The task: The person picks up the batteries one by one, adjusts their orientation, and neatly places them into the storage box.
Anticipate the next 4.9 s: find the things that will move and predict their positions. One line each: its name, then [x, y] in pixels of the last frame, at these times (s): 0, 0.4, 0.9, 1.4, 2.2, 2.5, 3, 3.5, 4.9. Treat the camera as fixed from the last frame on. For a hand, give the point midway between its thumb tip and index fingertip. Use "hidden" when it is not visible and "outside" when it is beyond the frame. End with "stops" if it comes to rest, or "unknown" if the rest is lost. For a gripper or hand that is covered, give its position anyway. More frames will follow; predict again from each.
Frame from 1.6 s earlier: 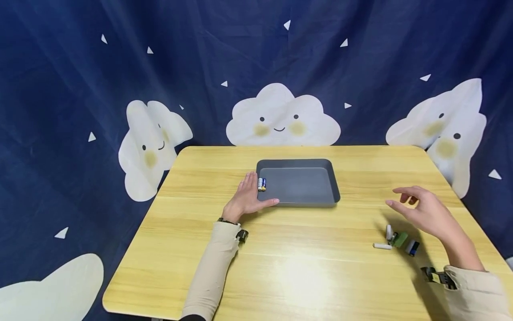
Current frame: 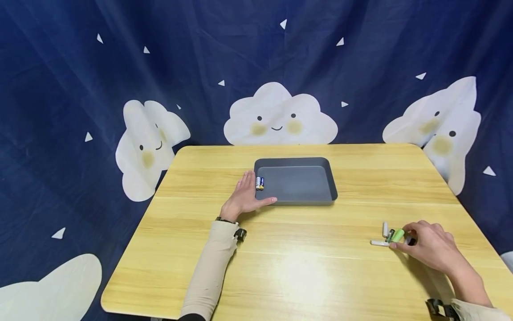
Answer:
light green battery: [398, 235] [398, 235] [399, 235] [397, 223] [376, 203] [364, 198] [345, 190] [324, 180] [280, 179]
right hand: [398, 240] [398, 243] [398, 242] [396, 227] [375, 206] [364, 202] [343, 193] [323, 183] [279, 181]

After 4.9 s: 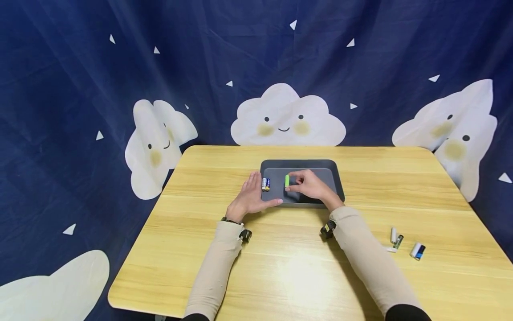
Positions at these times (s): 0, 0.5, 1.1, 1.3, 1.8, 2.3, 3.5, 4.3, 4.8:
light green battery: [287, 181] [279, 183] [275, 184] stops
right hand: [285, 183] [278, 184] [273, 185] [272, 185] [270, 185] [270, 185] [334, 175] [407, 213] [420, 242]

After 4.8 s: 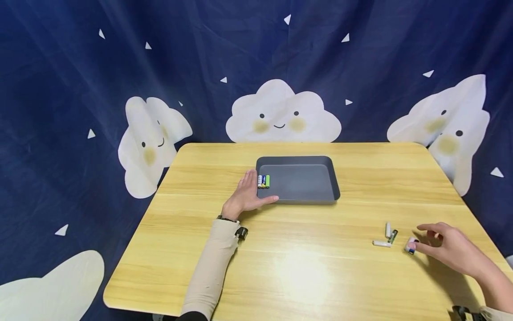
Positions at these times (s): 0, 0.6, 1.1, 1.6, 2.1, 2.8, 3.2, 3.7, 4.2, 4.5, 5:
blue and black battery: [414, 247] [414, 247] [413, 246] [415, 247] [418, 238] [389, 219] [373, 208] [355, 194] [338, 186] [327, 181] [305, 177]
right hand: [413, 237] [413, 248] [413, 252] [414, 254] [417, 243] [390, 222] [373, 211] [355, 197] [338, 189] [325, 183] [304, 178]

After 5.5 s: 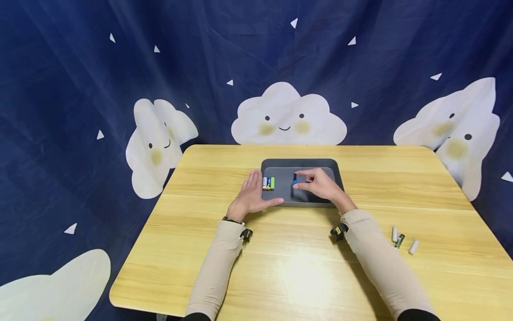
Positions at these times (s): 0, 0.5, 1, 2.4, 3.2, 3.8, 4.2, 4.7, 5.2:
blue and black battery: [295, 179] [284, 183] [281, 184] [276, 184] stops
right hand: [293, 180] [282, 184] [278, 186] [276, 184] [327, 183] [393, 211] [406, 235] [409, 246] [413, 249]

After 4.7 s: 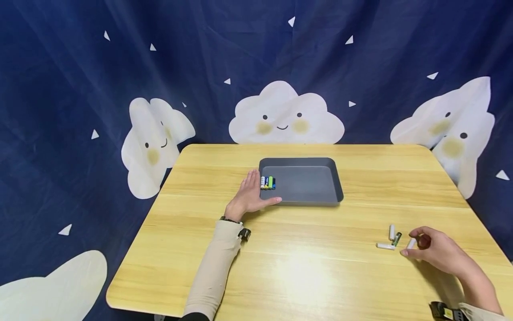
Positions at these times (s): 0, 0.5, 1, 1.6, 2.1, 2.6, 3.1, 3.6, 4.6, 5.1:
white battery: [410, 244] [412, 244] [411, 237] [386, 219] [357, 201] [333, 189] [310, 180] [295, 177] [281, 183] [277, 184]
right hand: [407, 245] [410, 247] [409, 242] [385, 221] [356, 204] [331, 191] [308, 182] [293, 178] [277, 185] [275, 185]

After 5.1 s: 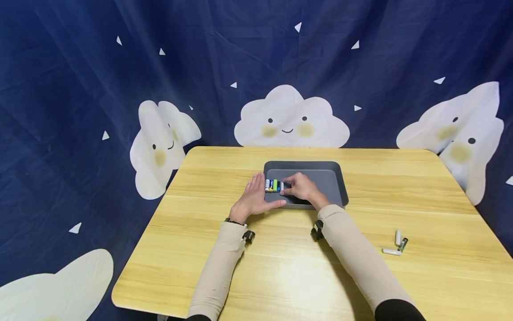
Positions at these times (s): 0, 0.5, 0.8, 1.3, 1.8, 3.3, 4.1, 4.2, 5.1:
right hand: [279, 188] [279, 187] [279, 187] [279, 187] [280, 187] [370, 196] [398, 226] [399, 231] [394, 240]

